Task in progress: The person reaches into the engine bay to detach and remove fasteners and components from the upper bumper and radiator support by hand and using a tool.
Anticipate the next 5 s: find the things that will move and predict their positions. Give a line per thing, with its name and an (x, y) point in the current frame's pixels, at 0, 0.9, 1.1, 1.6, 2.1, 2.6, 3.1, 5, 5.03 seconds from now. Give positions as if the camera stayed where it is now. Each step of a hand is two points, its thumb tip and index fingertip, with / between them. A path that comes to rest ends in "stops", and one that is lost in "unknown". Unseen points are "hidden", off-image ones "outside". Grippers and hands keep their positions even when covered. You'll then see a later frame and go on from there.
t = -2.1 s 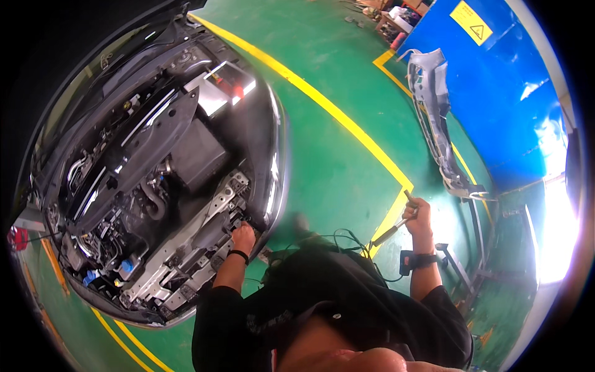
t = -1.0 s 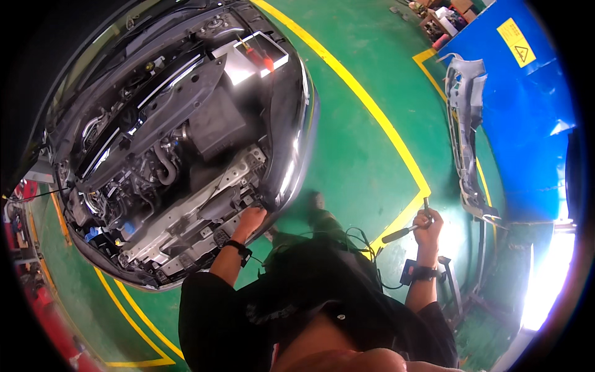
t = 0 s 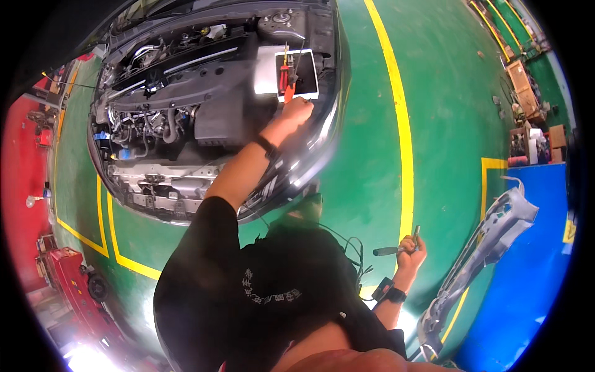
ratchet wrench with black grip: (395, 249) (381, 114) (346, 79) (303, 80) (297, 94) hidden hidden hidden hidden
orange-handled screwdriver: (293, 81) (293, 81) (293, 81) (278, 87) (274, 91) (274, 86) (269, 92) (208, 238) (207, 237)
red-handled screwdriver with yellow shaft: (284, 71) (284, 71) (284, 71) (286, 78) (281, 81) (277, 77) (276, 85) (242, 105) (242, 105)
left hand: (309, 108)/(309, 113) (299, 89)/(287, 79) (287, 99)/(273, 88) (281, 102)/(272, 97) (281, 103)/(270, 103) (281, 95)/(272, 100) (278, 105)/(267, 107) (222, 260)/(227, 255) (221, 259)/(226, 253)
right hand: (419, 237)/(417, 237) (390, 86)/(389, 88) (346, 60)/(346, 63) (297, 61)/(297, 62) (290, 65)/(287, 60) (287, 76)/(280, 77) (274, 85)/(278, 83) (214, 246)/(220, 249) (213, 244)/(219, 248)

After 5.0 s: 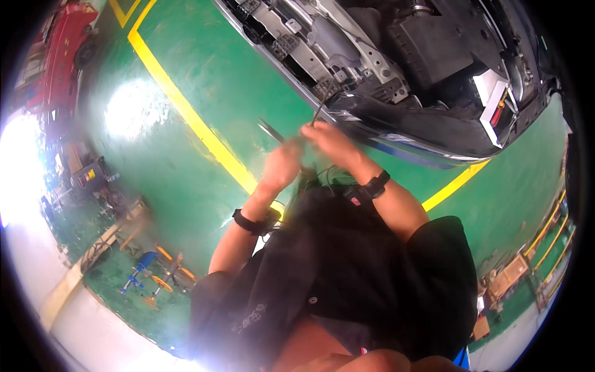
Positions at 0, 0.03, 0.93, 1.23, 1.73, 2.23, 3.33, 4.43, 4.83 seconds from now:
orange-handled screwdriver: (315, 118) (314, 115) (298, 107) (295, 98) (298, 94) (296, 86) (290, 82) (290, 82) (274, 69)
slim metal pliers: (274, 134) (275, 131) (259, 71) (263, 78) (264, 76) (280, 80) (272, 65) (276, 64) (247, 57)
left hand: (295, 148)/(301, 146) (295, 146)/(301, 142) (255, 81)/(248, 93) (256, 83)/(247, 97) (258, 82)/(250, 95) (272, 106)/(269, 91) (275, 87)/(268, 84) (275, 84)/(271, 83) (246, 81)/(243, 80)
right hand: (305, 128)/(303, 135) (305, 125)/(302, 132) (299, 101)/(305, 98) (293, 97)/(298, 93) (295, 95)/(299, 90) (296, 84)/(295, 78) (311, 73)/(305, 74) (338, 66)/(332, 68) (340, 66)/(334, 69)

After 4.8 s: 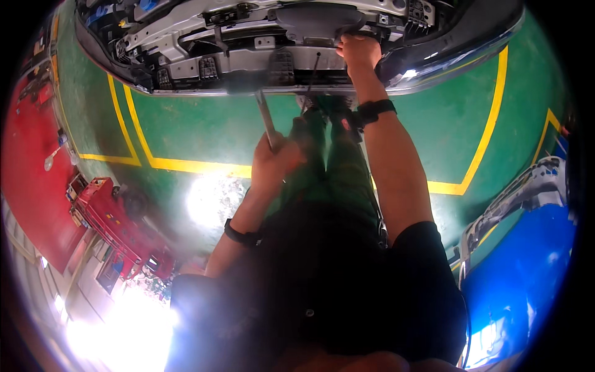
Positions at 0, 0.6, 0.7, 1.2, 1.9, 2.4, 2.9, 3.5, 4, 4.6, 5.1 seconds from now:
orange-handled screwdriver: (304, 110) (267, 119) (267, 119) (271, 109) (281, 102) (280, 100) (294, 102) (284, 104) (281, 106) (252, 126) (252, 127)
slim metal pliers: (267, 123) (238, 125) (237, 125) (246, 111) (252, 104) (249, 108) (248, 113) (250, 112) (249, 111) (226, 135) (225, 135)
left hand: (292, 145)/(288, 145) (263, 142)/(259, 144) (261, 141)/(257, 144) (267, 126)/(263, 127) (275, 123)/(270, 123) (271, 114)/(275, 118) (275, 117)/(270, 127) (275, 122)/(274, 127) (274, 122)/(271, 128) (249, 148)/(248, 152) (249, 150)/(246, 155)
right hand: (343, 34)/(342, 42) (349, 35)/(353, 38) (350, 36)/(354, 39) (343, 68)/(341, 64) (288, 64)/(284, 74) (287, 63)/(280, 71) (291, 58)/(286, 69) (291, 62)/(286, 69) (292, 52)/(287, 62) (294, 35)/(291, 40) (300, 34)/(297, 40)

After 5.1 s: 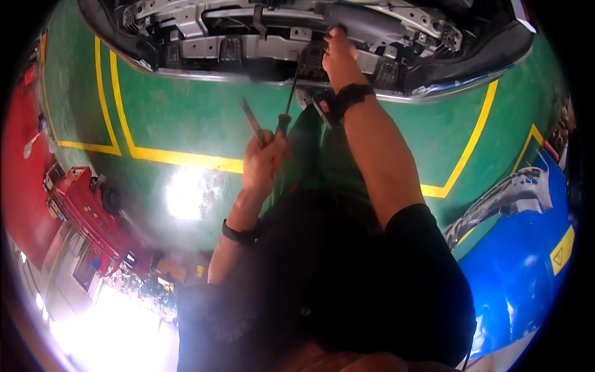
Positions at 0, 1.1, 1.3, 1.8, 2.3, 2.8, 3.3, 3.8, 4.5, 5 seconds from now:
orange-handled screwdriver: (284, 117) (325, 97) (327, 85) (312, 70) (313, 69) (311, 69) (313, 65) (308, 61) (373, 90) (489, 58)
slim metal pliers: (253, 123) (302, 73) (295, 45) (311, 27) (315, 25) (314, 24) (320, 25) (314, 34) (287, 63) (306, 65)
left hand: (279, 141)/(275, 146) (296, 82)/(285, 85) (285, 50)/(282, 47) (295, 26)/(293, 24) (301, 22)/(297, 18) (300, 19)/(297, 17) (308, 21)/(303, 20) (297, 37)/(298, 36) (288, 77)/(282, 76) (288, 77)/(281, 76)
right hand: (332, 30)/(327, 35) (332, 66)/(329, 78) (332, 58)/(324, 62) (324, 46)/(323, 54) (325, 45)/(323, 54) (324, 44)/(322, 50) (328, 40)/(320, 42) (329, 35)/(322, 42) (391, 72)/(383, 73) (506, 47)/(504, 46)

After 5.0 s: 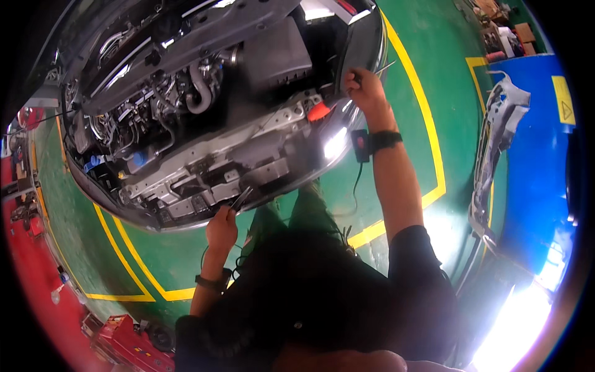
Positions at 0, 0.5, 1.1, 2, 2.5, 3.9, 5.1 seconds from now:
orange-handled screwdriver: (346, 93) (354, 14) (268, 182) (230, 197) (218, 188) (209, 156) (206, 164)
slim metal pliers: (240, 200) (260, 208) (249, 206) (212, 212) (200, 193) (235, 194) (240, 160)
left hand: (233, 213)/(230, 213) (261, 221)/(259, 227) (274, 217)/(260, 207) (230, 226)/(219, 219) (213, 206)/(202, 204) (243, 196)/(251, 208) (254, 171)/(253, 171)
right hand: (351, 68)/(348, 70) outside (263, 158)/(263, 163) (228, 171)/(224, 177) (226, 165)/(225, 173) (202, 148)/(207, 134) (194, 154)/(206, 139)

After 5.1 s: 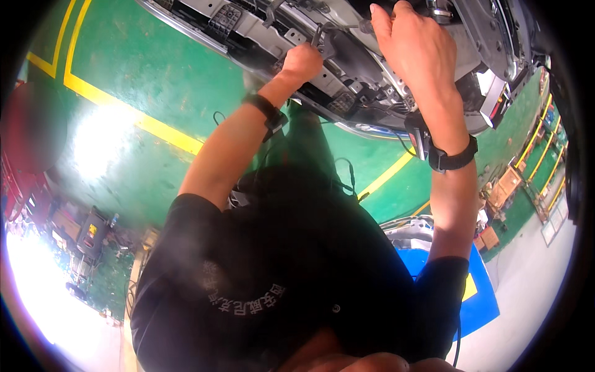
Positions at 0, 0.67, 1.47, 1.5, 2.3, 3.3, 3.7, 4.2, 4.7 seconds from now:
orange-handled screwdriver: (366, 26) (365, 26) (366, 19) (365, 20) (365, 20) (363, 17) (371, 21) (375, 22) (382, 39)
left hand: (315, 60)/(311, 59) (324, 58)/(319, 58) (331, 57)/(326, 58) (330, 58)/(325, 57) (327, 59)/(322, 59) (317, 52)/(314, 56) (312, 43)/(309, 58) (318, 43)/(314, 57) (317, 44)/(311, 42)
right hand: (385, 10)/(408, 26) (380, 15)/(398, 18) (394, 23)/(402, 18) (386, 16)/(394, 9) (393, 18)/(398, 9) (388, 14)/(390, 3) (397, 23)/(396, 10) (399, 24)/(399, 12) (399, 44)/(405, 32)

